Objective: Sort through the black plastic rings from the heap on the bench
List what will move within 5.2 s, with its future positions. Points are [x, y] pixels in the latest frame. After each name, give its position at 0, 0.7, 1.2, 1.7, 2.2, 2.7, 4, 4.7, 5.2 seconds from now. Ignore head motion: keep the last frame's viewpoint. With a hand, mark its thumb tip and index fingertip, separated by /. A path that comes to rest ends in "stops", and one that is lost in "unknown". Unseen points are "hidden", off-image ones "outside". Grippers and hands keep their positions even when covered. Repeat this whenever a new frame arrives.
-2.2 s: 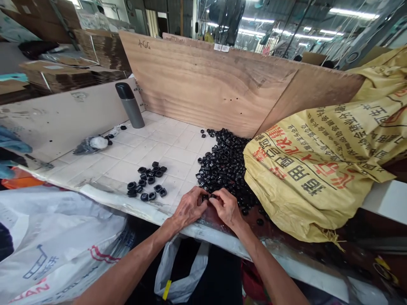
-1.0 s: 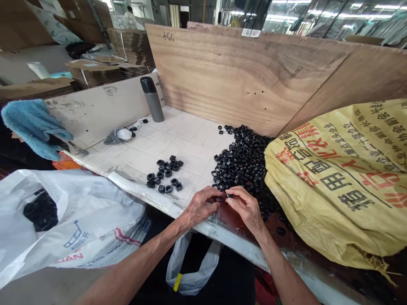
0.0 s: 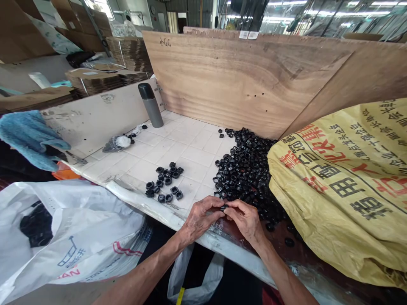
black plastic ring: [223, 208] [223, 207] [222, 206] [222, 204] [223, 207] [223, 211] [215, 197] [222, 204] [223, 205]
left hand: [223, 214]/[224, 207] [223, 212]/[224, 205] [224, 211]/[224, 206] [222, 209]/[223, 204] [223, 212]/[224, 208] [225, 214]/[226, 212] [218, 201]/[219, 202] [225, 210]/[221, 202] [223, 210]/[223, 204]

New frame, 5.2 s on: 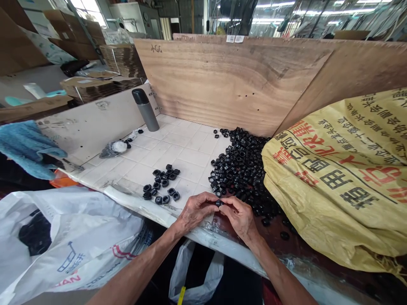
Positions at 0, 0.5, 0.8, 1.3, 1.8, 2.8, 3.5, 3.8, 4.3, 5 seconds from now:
black plastic ring: [218, 203] [219, 203] [219, 201] [216, 199] [209, 200] [218, 201] stops
right hand: [223, 206]/[220, 204] [224, 207]/[220, 203] [224, 205]/[221, 212] [230, 203]/[231, 203] [231, 202]/[229, 195] [223, 206]/[221, 201] [223, 205]/[221, 203] [223, 203]/[221, 207] [222, 203]/[220, 201] [222, 202]/[219, 202]

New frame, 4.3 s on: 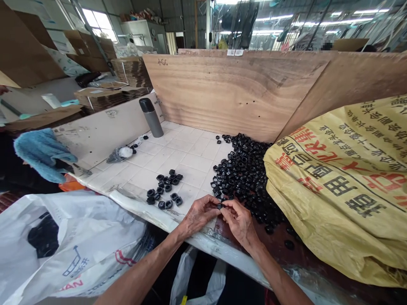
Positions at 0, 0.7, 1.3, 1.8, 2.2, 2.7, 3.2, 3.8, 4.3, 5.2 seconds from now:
black plastic ring: [219, 205] [219, 207] [219, 207] [220, 206] [220, 206] [220, 208] [219, 210] [193, 199] stops
left hand: [221, 211]/[221, 205] [220, 211]/[221, 206] [220, 211]/[220, 205] [219, 209]/[219, 203] [219, 209]/[219, 203] [220, 211]/[220, 205] [218, 213]/[220, 208] [214, 209]/[220, 203] [214, 207]/[217, 199] [217, 210]/[218, 201]
right hand: [224, 209]/[222, 207] [224, 208]/[221, 208] [224, 209]/[223, 212] [224, 210]/[223, 218] [224, 211]/[222, 208] [225, 210]/[223, 210] [221, 212]/[222, 212] [226, 208]/[225, 208] [221, 205]/[221, 201] [223, 207]/[220, 203]

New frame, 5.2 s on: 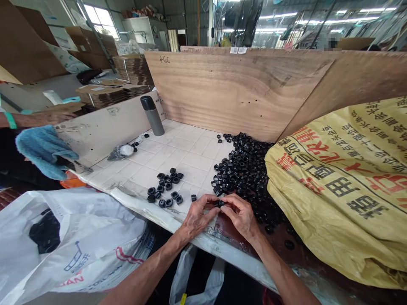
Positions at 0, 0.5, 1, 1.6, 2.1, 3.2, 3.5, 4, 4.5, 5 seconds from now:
black plastic ring: [218, 203] [220, 202] [220, 200] [219, 202] [218, 203] [215, 204] [204, 203] [187, 201] stops
left hand: [218, 209]/[219, 200] [218, 207]/[220, 200] [217, 206]/[215, 206] [218, 208]/[219, 200] [219, 208]/[219, 200] [212, 208]/[218, 202] [199, 201]/[205, 195] [214, 201]/[217, 199] [214, 204]/[216, 197] [217, 207]/[218, 198]
right hand: [224, 206]/[220, 203] [225, 205]/[222, 202] [223, 205]/[223, 201] [223, 205]/[221, 202] [225, 203]/[221, 202] [221, 205]/[223, 211] [231, 201]/[231, 196] [228, 203]/[223, 199] [225, 203]/[226, 201] [223, 203]/[223, 199]

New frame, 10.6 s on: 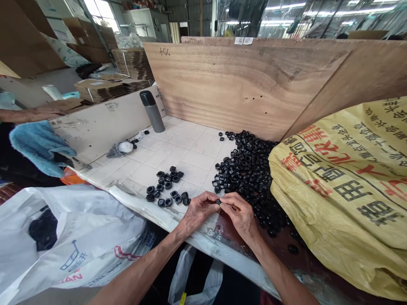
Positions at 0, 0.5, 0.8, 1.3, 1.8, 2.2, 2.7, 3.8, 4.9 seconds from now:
left hand: [220, 206]/[217, 202] [221, 207]/[220, 204] [222, 209]/[224, 206] [219, 208]/[221, 203] stops

